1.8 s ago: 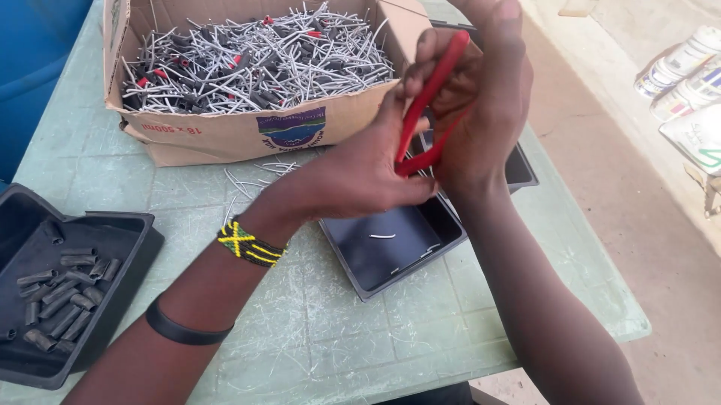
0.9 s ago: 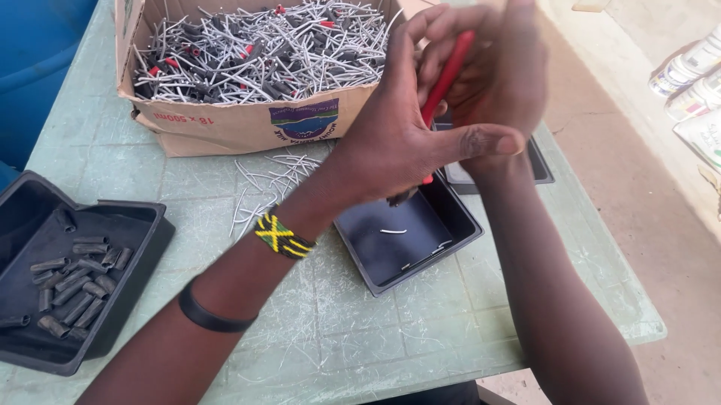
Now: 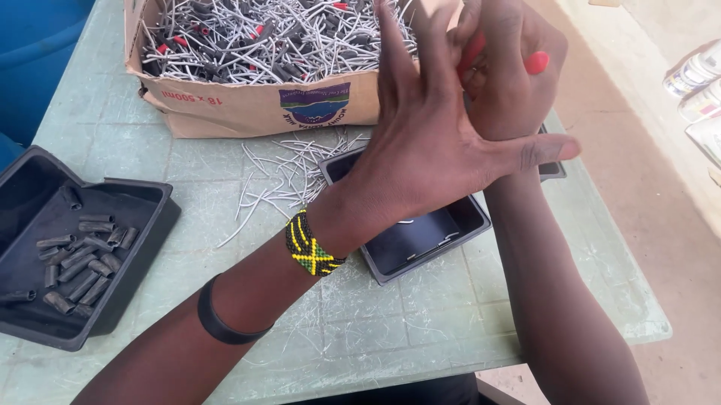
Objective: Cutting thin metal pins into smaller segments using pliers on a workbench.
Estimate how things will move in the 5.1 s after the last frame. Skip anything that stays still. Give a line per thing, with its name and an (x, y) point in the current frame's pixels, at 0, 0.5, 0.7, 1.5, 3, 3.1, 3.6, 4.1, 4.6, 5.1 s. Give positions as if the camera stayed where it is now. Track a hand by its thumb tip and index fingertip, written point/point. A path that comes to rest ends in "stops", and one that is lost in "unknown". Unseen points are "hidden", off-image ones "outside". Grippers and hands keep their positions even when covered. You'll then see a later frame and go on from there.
red-handled pliers: (479, 68) (489, 79) (491, 78) (430, 133) (441, 132) (441, 130) (483, 124) (496, 126) (468, 132) (434, 167)
thin bent metal pin: hidden hidden hidden (403, 173) hidden (397, 175) (392, 163) (396, 167) (395, 137) (402, 172)
left hand: (572, 159)/outside (544, 91)/(464, 54) (548, 90)/(474, 49) (402, 177)/(382, 195) (419, 134)/(387, 127) (421, 186)/(389, 175) (372, 165)/(392, 162) (380, 167)/(410, 154) (373, 133)/(369, 131) (385, 162)/(390, 176)
right hand: (471, 19)/(453, 57) (470, 41)/(469, 84) (469, 35)/(473, 81) (517, 13)/(442, 43) (614, 9)/(507, 64) (619, 5)/(501, 64) outside/(604, 93) (616, 7)/(595, 87) (425, 121)/(422, 124) (455, 164)/(395, 158)

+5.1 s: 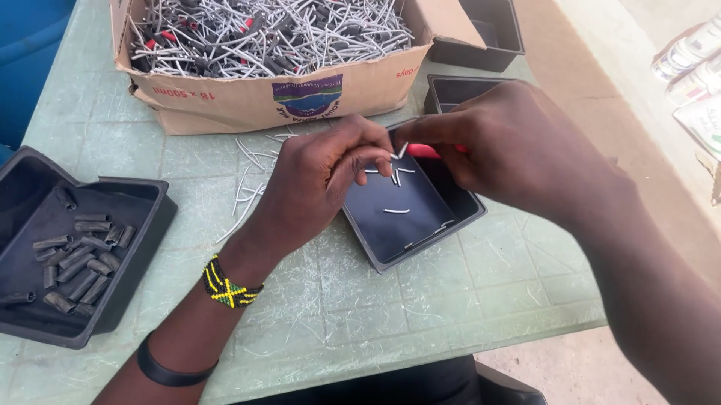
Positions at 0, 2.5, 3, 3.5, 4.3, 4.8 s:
red-handled pliers: (428, 150) (610, 234) (475, 297) (150, 166) (374, 257) (368, 257)
black tray with cut pin segments: (408, 202) (408, 202) (408, 202) (401, 193) (453, 221) (453, 221)
thin metal pin: (237, 223) (237, 223) (237, 223) (237, 223) (237, 223) (255, 190)
left hand: (380, 145)/(386, 159) (395, 291)/(397, 222) (418, 329)/(453, 297) (126, 191)/(174, 176) (377, 281)/(383, 273) (239, 189)/(251, 173)
right hand: (449, 146)/(390, 142) (654, 198)/(628, 87) (564, 260)/(591, 254) (432, 263)/(419, 251) (408, 362)/(365, 235) (386, 339)/(328, 265)

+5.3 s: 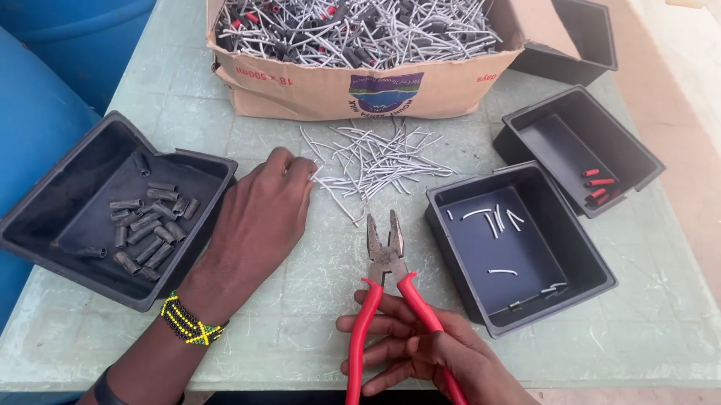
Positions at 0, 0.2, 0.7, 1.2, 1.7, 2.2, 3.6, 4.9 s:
red-handled pliers: (389, 287) (388, 282) (387, 308) (387, 307) (393, 299) (395, 303) (417, 292) (441, 295)
thin metal pin: (314, 173) (313, 178) (345, 186) (379, 252) (379, 267) (378, 272) (400, 255) (417, 250)
left hand: (306, 186)/(306, 174) (302, 184)/(306, 176) (314, 194)/(349, 178) (362, 253)/(355, 256) (342, 265)/(351, 268) (344, 276)/(348, 273) (351, 247)/(361, 250) (346, 274)/(373, 263)
right hand: (409, 340)/(355, 296) (408, 348)/(355, 295) (417, 374)/(357, 313) (402, 362)/(360, 314) (394, 349)/(365, 312) (394, 359)/(368, 337) (386, 337)/(382, 334) (417, 312)/(434, 354)

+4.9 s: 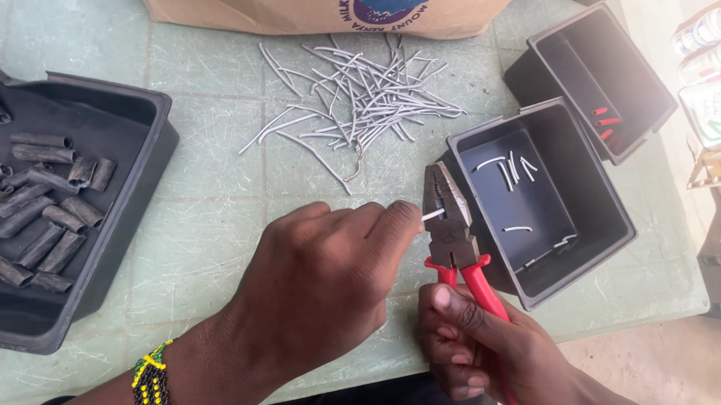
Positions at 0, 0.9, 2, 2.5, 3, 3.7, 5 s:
red-handled pliers: (460, 267) (446, 254) (430, 225) (458, 275) (447, 292) (442, 281) (440, 246)
thin metal pin: (431, 215) (363, 149) (366, 248) (336, 217) (370, 224) (417, 234) (423, 193)
left hand: (353, 257)/(392, 244) (366, 154)/(382, 179) (423, 311)/(397, 279) (347, 240)/(324, 258) (374, 232)/(397, 160) (413, 253)/(387, 259) (404, 198)/(396, 223)
right hand: (434, 290)/(455, 334) (462, 278)/(368, 292) (432, 258)/(389, 267) (475, 317)/(400, 278) (457, 344)/(396, 314) (431, 335)/(399, 315) (444, 287)/(386, 274)

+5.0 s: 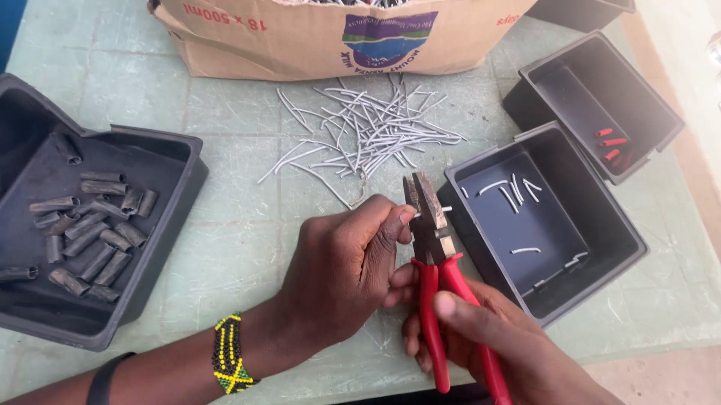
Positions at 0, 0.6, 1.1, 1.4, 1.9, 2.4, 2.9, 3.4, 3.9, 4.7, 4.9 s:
red-handled pliers: (437, 262) (429, 271) (434, 273) (431, 264) (431, 264) (411, 242) (548, 258) (563, 295) (558, 307) (654, 313) (655, 316)
thin metal pin: (418, 214) (408, 220) (410, 224) (402, 213) (406, 236) (410, 256) (413, 275) (395, 244) (392, 237) stops
left hand: (400, 219)/(396, 241) (390, 224)/(392, 255) (388, 226)/(391, 264) (380, 209)/(387, 251) (371, 198)/(370, 231) (411, 290)/(375, 240) (417, 285)/(390, 263) (404, 261)/(388, 242) (362, 274)/(366, 238) (337, 258)/(347, 254) (457, 248)/(478, 239)
right hand: (438, 299)/(390, 288) (408, 284)/(394, 325) (401, 287)/(422, 346) (425, 279)/(383, 299) (430, 271)/(386, 282) (426, 242)/(410, 297) (585, 268)/(513, 274) (594, 310)/(561, 344) (587, 319)/(561, 351) (684, 336)/(618, 326) (690, 340)/(617, 320)

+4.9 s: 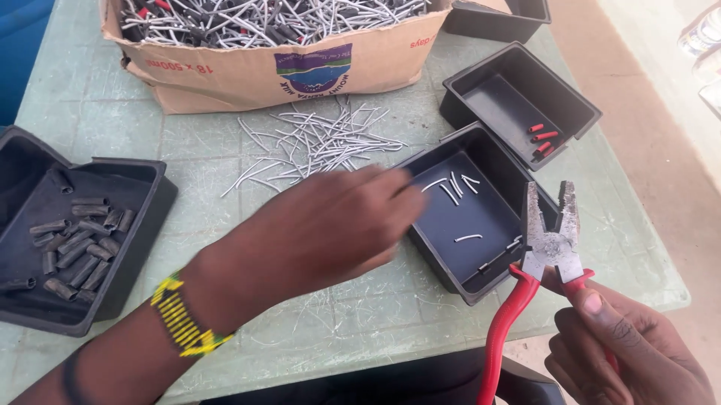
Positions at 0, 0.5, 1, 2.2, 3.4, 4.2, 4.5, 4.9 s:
red-handled pliers: (553, 279) (535, 277) (513, 286) (449, 311) (379, 308) (412, 305) (405, 309) (394, 315)
long thin metal pin: (266, 185) (266, 185) (266, 185) (284, 206) (335, 216) (323, 239) (346, 259) (342, 266)
left hand: (381, 235)/(388, 224) (341, 250)/(326, 237) (332, 243)/(327, 241) (246, 185)/(268, 191) (288, 235)/(300, 234) (273, 271)/(285, 260) (277, 300)/(308, 267) (322, 291)/(312, 271)
right hand: (581, 295)/(526, 287) (563, 295)/(513, 271) (532, 299)/(486, 283) (454, 338)/(423, 314) (412, 327)/(385, 291) (406, 332)/(422, 321) (399, 341)/(410, 332) (394, 341)/(402, 322)

